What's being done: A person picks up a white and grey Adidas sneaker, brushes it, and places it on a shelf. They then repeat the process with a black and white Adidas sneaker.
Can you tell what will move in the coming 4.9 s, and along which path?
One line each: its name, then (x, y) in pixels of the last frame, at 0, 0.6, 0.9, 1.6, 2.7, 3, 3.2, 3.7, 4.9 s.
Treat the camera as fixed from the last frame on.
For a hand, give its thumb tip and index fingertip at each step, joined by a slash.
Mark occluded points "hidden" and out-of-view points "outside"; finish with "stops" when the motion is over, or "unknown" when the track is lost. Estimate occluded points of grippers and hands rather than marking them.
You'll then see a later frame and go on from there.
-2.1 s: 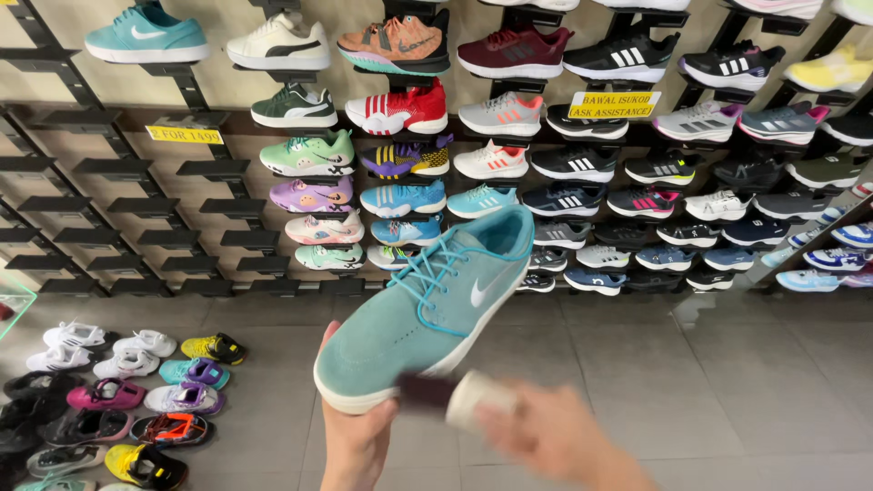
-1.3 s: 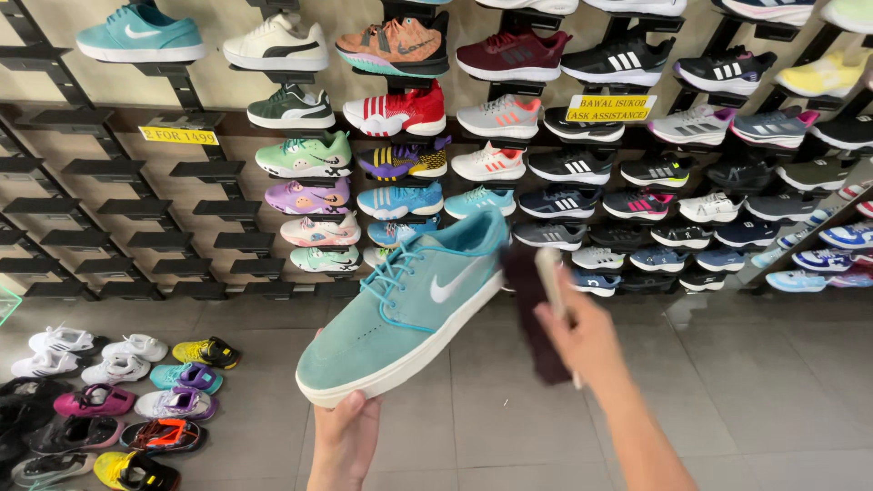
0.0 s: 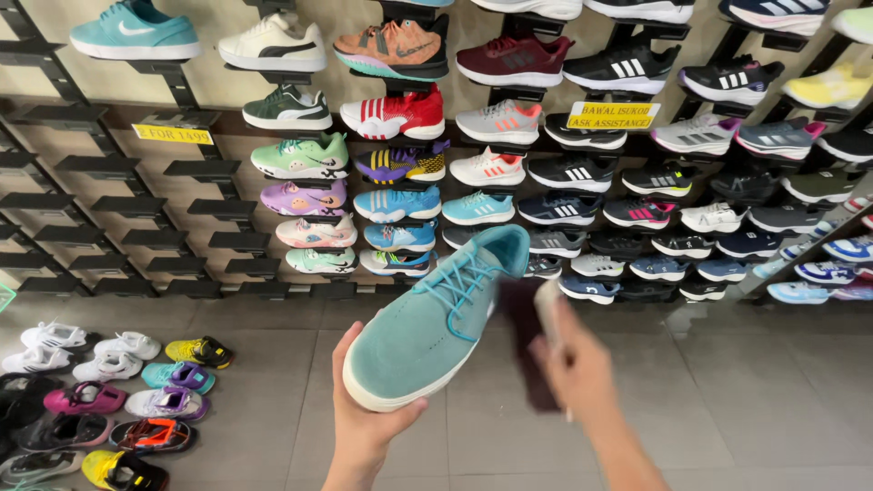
teal Nike sneaker with white sole edge: (434, 319) (450, 330) (473, 336) (523, 378) (521, 391) (490, 352) (479, 325) (505, 320) (620, 313)
cream hand brush with dark bristles: (536, 344) (499, 397) (532, 393) hidden (669, 294) (613, 373) (503, 452) hidden (566, 427)
left hand: (427, 411)/(362, 331) (447, 419)/(406, 356) (465, 436)/(432, 376) (466, 468)/(496, 451) (491, 490)/(481, 436) (461, 445)/(409, 366) (445, 411)/(410, 353) (460, 396)/(454, 341) (502, 416)/(547, 395)
right hand: (535, 363)/(548, 325) (530, 438)/(543, 405) (534, 455)/(545, 392) unknown

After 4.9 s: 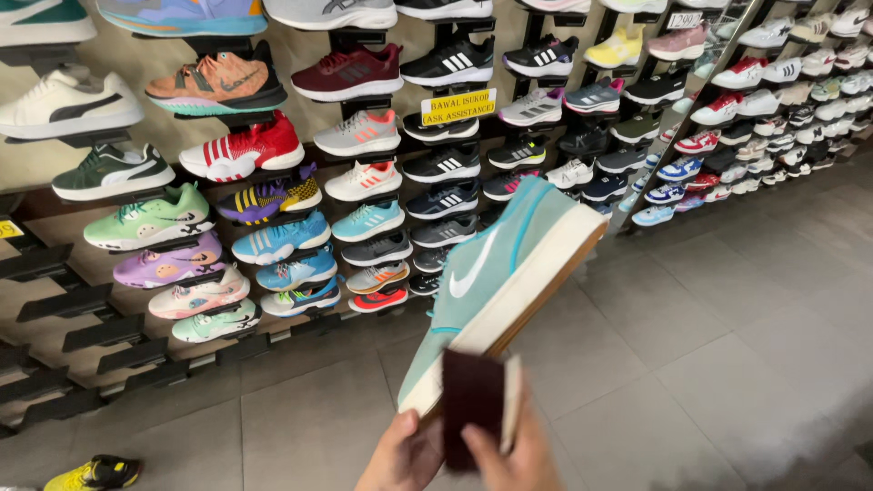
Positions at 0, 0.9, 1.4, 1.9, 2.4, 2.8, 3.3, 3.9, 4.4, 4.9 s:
teal Nike sneaker with white sole edge: (494, 289) (483, 261) (462, 254) (424, 235) (433, 235) (438, 236) (434, 226) (415, 235) (410, 225) (409, 223)
cream hand brush with dark bristles: (479, 409) (579, 226) (591, 168) (563, 182) (551, 129) (463, 330) (463, 366) (482, 236) (470, 300) (469, 329)
left hand: (415, 423)/(455, 386) (406, 392)/(465, 347) (388, 384)/(450, 341) (347, 376)/(422, 327) (356, 370)/(430, 322) (362, 372)/(431, 325) (352, 370)/(419, 319) (345, 368)/(411, 322) (331, 371)/(403, 321) (330, 367)/(403, 318)
right hand: (479, 434)/(524, 372) (595, 288)/(614, 246) (605, 231)/(609, 188) (614, 228)/(574, 205) (611, 168)/(578, 149) (515, 346)/(480, 338) (510, 369)/(466, 369) (545, 259)/(546, 241) (511, 317)/(519, 295) (505, 336)/(477, 338)

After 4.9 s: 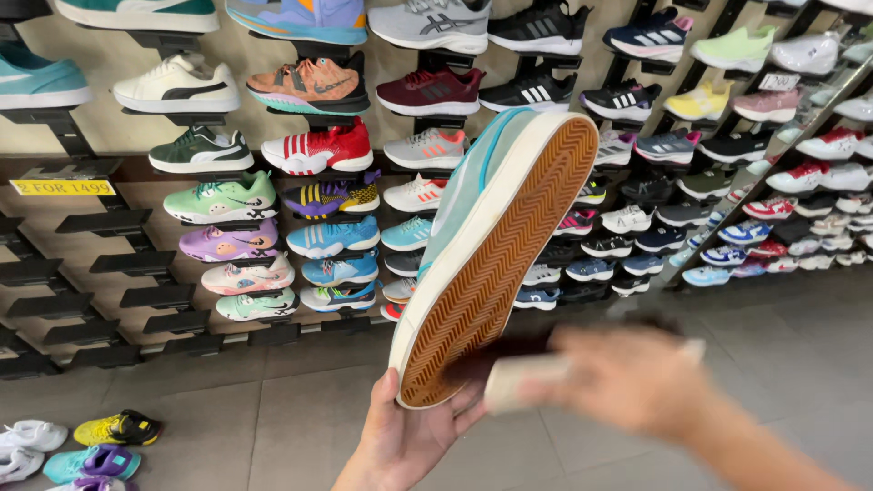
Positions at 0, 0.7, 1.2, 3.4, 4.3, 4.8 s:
teal Nike sneaker with white sole edge: (491, 254) (475, 272) (472, 277) (228, 359) (185, 296) (125, 250)
cream hand brush with dark bristles: (532, 371) (630, 173) (595, 193) outside (288, 301) (216, 281)
left hand: (395, 383)/(466, 346) (392, 390)/(457, 353) (394, 391)/(448, 350) outside/(100, 422) (45, 317)/(60, 275) outside/(23, 248)
right hand: (569, 386)/(540, 382) (665, 239)/(654, 195) (630, 255)/(614, 222) outside/(341, 479) (307, 272)/(284, 290) (231, 241)/(213, 241)

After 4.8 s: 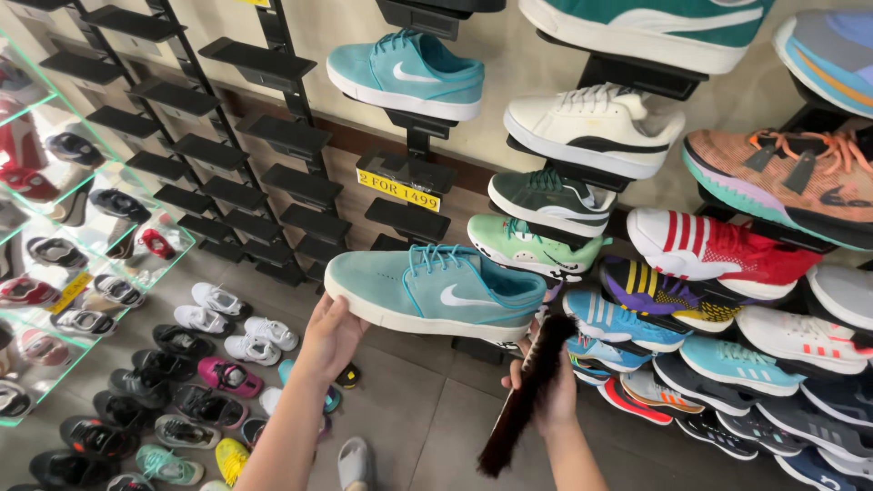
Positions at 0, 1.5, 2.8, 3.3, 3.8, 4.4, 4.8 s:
teal Nike sneaker with white sole edge: (434, 292) (424, 175) (441, 172) (441, 172) hidden hidden hidden
cream hand brush with dark bristles: (527, 393) (465, 234) hidden hidden outside outside outside
left hand: (344, 305)/(362, 282) (357, 158)/(352, 150) unknown
right hand: (563, 350)/(530, 326) (486, 198)/(480, 201) (492, 435)/(474, 468) unknown

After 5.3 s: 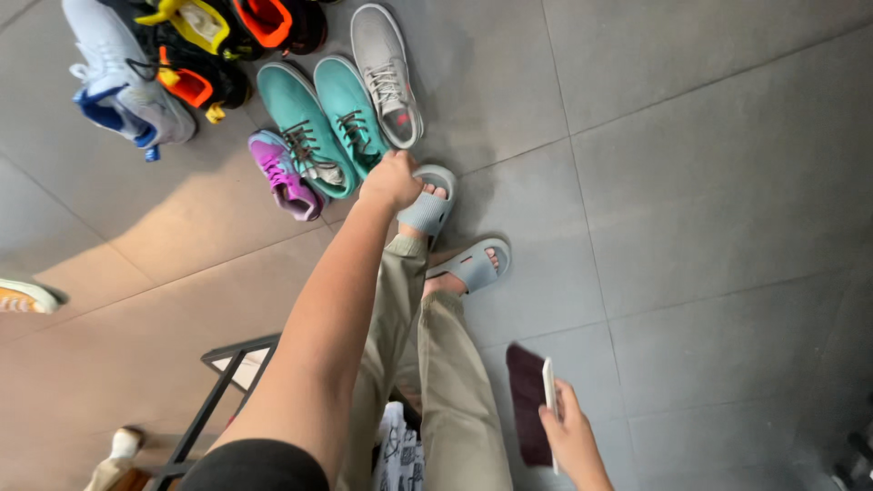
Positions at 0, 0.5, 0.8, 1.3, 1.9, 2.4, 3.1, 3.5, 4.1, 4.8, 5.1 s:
cream hand brush with dark bristles: (533, 406) (545, 403) (548, 377) outside outside outside outside outside outside outside outside
grey Nike sneaker with orange swoosh: (386, 75) (394, 69) (409, 104) (502, 358) hidden hidden outside outside outside hidden hidden
left hand: (423, 186)/(417, 173) (430, 163)/(423, 156) (424, 159)/(393, 127) (463, 405)/(476, 314) unknown
right hand: (546, 415)/(548, 390) (555, 428)/(559, 400) (563, 409)/(566, 380) outside/(639, 468) outside outside outside outside outside outside outside

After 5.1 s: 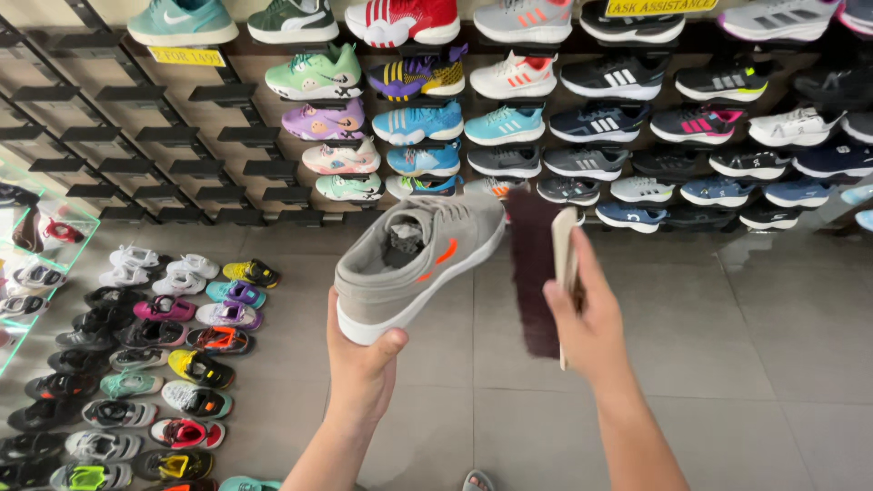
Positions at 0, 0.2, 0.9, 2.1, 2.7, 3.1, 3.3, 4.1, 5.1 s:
cream hand brush with dark bristles: (543, 277) (479, 306) (487, 319) (563, 272) (518, 307) (549, 289) (478, 323) (520, 377) (505, 459)
grey Nike sneaker with orange swoosh: (417, 263) (424, 268) (407, 267) (416, 282) (409, 291) (405, 291) (418, 286) (438, 319) (410, 336)
left hand: (403, 341)/(371, 284) (409, 350)/(377, 291) (396, 340)/(366, 291) (393, 359)/(379, 296) (394, 371)/(370, 305) (381, 374)/(372, 299) (403, 367)/(381, 314) (355, 311)/(408, 294) (372, 319)/(428, 310)
right hand: (549, 299)/(571, 248) (501, 360)/(504, 303) (515, 348)/(522, 294) (566, 280)/(586, 232) (525, 320)/(538, 270) (550, 301)/(565, 255) (498, 368)/(503, 315) (538, 358)/(515, 338) (559, 467)/(500, 450)

